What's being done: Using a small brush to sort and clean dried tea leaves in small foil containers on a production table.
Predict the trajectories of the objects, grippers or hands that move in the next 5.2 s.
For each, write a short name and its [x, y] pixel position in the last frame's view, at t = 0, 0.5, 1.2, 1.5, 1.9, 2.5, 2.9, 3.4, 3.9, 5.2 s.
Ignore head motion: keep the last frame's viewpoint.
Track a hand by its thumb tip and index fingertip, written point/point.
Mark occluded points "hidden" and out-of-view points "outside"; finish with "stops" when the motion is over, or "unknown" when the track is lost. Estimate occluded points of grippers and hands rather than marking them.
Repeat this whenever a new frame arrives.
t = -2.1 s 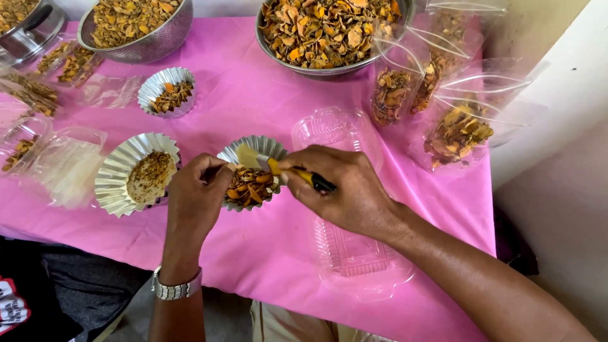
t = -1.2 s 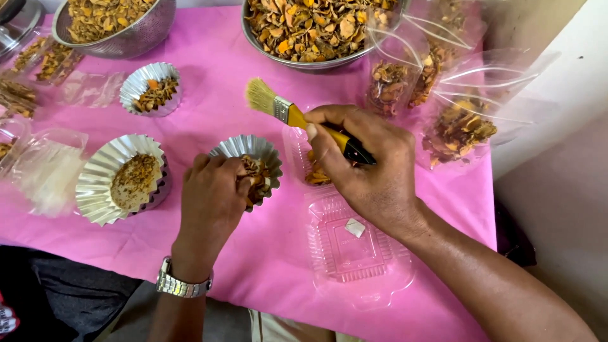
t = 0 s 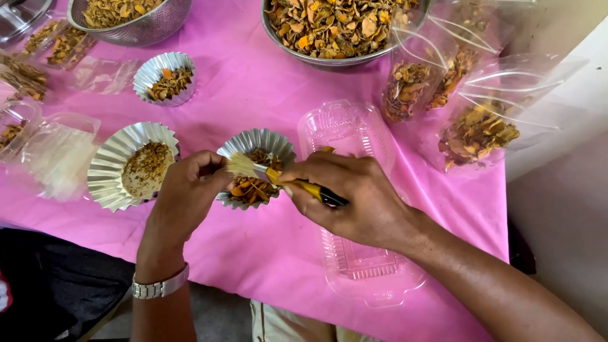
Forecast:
yellow-handled paintbrush: [280, 178] [281, 182] [287, 173] [334, 109] [336, 107] [296, 159] [280, 183] [292, 164] [296, 160] [328, 121]
dried orange-tan slice: hidden hidden [246, 173] [284, 154] hidden hidden hidden hidden hidden hidden
thin dried orange slice: hidden hidden hidden hidden hidden [251, 173] [231, 171] [241, 165] [243, 166] hidden
left hand: [230, 176]/[235, 182] [236, 177]/[231, 178] [243, 174]/[241, 172] [289, 164]/[283, 159] [270, 163]/[272, 169] [232, 177]/[239, 184] [229, 178]/[223, 187] [230, 179]/[232, 183] [235, 174]/[232, 175] [238, 183]/[236, 192]
right hand: [289, 191]/[281, 173] [290, 189]/[282, 175] [294, 182]/[285, 165] [342, 117]/[338, 103] [345, 115]/[342, 103] [304, 168]/[297, 153] [289, 192]/[280, 180] [296, 173]/[293, 158] [304, 171]/[297, 152] [333, 126]/[328, 116]

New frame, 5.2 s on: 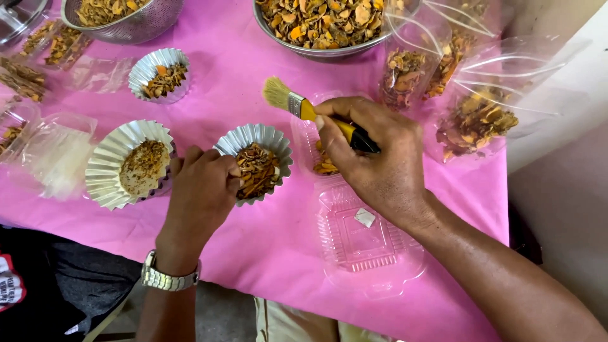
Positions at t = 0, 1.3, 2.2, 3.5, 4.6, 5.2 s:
yellow-handled paintbrush: [315, 114] [277, 173] [326, 100] [279, 167] [311, 150] [324, 122]
dried orange-tan slice: hidden hidden hidden [227, 162] [244, 161] [264, 148]
left hand: [233, 180]/[232, 188] [222, 163]/[227, 167] [305, 145]/[308, 144] [225, 163]/[227, 175] [237, 167]/[236, 170] [257, 157]/[259, 152]
right hand: [321, 120]/[316, 109] [285, 177]/[277, 167] [335, 105]/[331, 97] [285, 175]/[278, 159] [324, 151]/[317, 143] unknown

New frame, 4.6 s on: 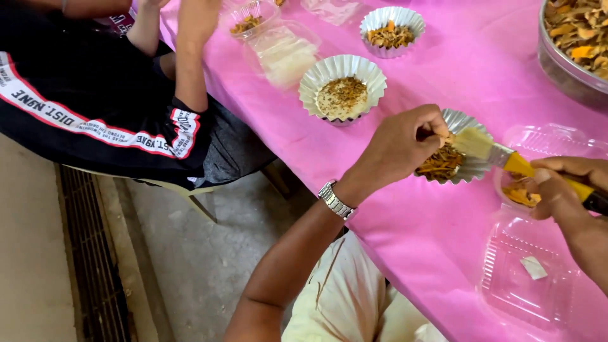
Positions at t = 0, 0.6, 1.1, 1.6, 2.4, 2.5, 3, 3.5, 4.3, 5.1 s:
yellow-handled paintbrush: [524, 167] [573, 149] outside outside outside [607, 144] [574, 141] [561, 140] [513, 164] [530, 158]
dried orange-tan slice: [450, 139] [483, 138] [483, 133] hidden hidden hidden hidden hidden hidden hidden
left hand: [436, 139]/[438, 142] [469, 142]/[474, 139] [471, 145]/[470, 147] [538, 161]/[557, 147] [434, 164]/[443, 160] [431, 161]/[438, 163] [425, 162]/[433, 154] [449, 142]/[451, 134] [450, 126]/[454, 116] [454, 125]/[450, 120]

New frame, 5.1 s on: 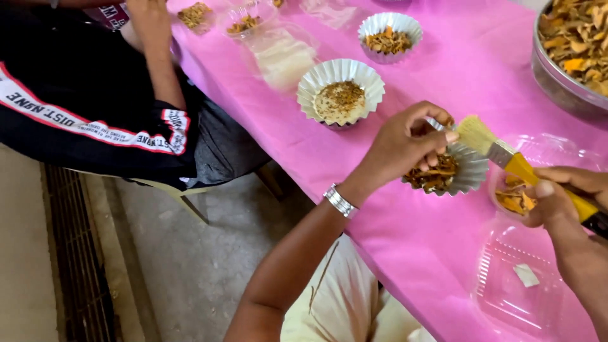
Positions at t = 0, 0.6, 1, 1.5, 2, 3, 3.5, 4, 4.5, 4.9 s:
yellow-handled paintbrush: [527, 171] [520, 175] outside outside [502, 178] outside [527, 169] outside outside [555, 162]
left hand: [453, 136]/[449, 130] [443, 144]/[450, 145] [517, 179]/[529, 193] [418, 163]/[416, 167] [417, 156]/[414, 162] [426, 152]/[425, 157] [430, 148]/[428, 152] [520, 167]/[525, 167] [417, 161]/[426, 149] [413, 151]/[417, 160]
right hand: [538, 192]/[533, 175] [537, 184]/[532, 174] outside outside [506, 191]/[510, 177] outside [530, 187]/[538, 166] outside outside [557, 182]/[561, 162]

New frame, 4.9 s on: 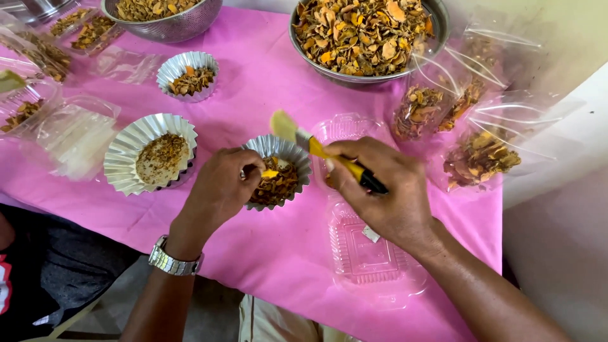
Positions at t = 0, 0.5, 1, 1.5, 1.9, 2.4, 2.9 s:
yellow-handled paintbrush: [322, 151] [316, 162] [305, 167] [313, 177] [327, 162] [336, 150] [376, 117]
small dried yellow-orange slice: [270, 174] [267, 175] [263, 162] [255, 147] [266, 154] [273, 153] hidden
left hand: [252, 173]/[259, 179] [257, 178]/[263, 178] [258, 166]/[262, 168] [254, 153]/[255, 151] [265, 156]/[267, 159] [268, 160]/[268, 160] [350, 156]/[357, 148]
right hand: [331, 166]/[326, 149] [323, 173]/[319, 158] [313, 181]/[308, 164] [325, 191]/[319, 176] [340, 175]/[337, 166] [350, 157]/[346, 153] [393, 130]/[391, 119]

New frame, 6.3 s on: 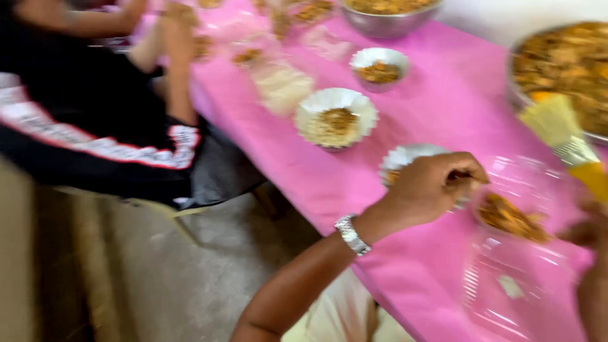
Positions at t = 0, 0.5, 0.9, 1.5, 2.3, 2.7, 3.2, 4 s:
yellow-handled paintbrush: [587, 171] outside [587, 180] [577, 180] [524, 188] [492, 198] [500, 200] [585, 175]
small dried orange slice: hidden hidden hidden hidden hidden [421, 176] [421, 169] [468, 177]
left hand: [464, 185]/[483, 184] [510, 217]/[522, 208] [393, 168]/[408, 165] [417, 187]/[408, 190] [401, 189]/[401, 200] [411, 170]/[419, 170] [416, 164]/[421, 160] [473, 170]/[469, 172]
right hand: [594, 234]/[573, 216] outside [600, 205]/[600, 190] [587, 202]/[585, 186] [534, 204]/[531, 188] [500, 213]/[501, 196] [508, 214]/[507, 196] [596, 191]/[596, 178]

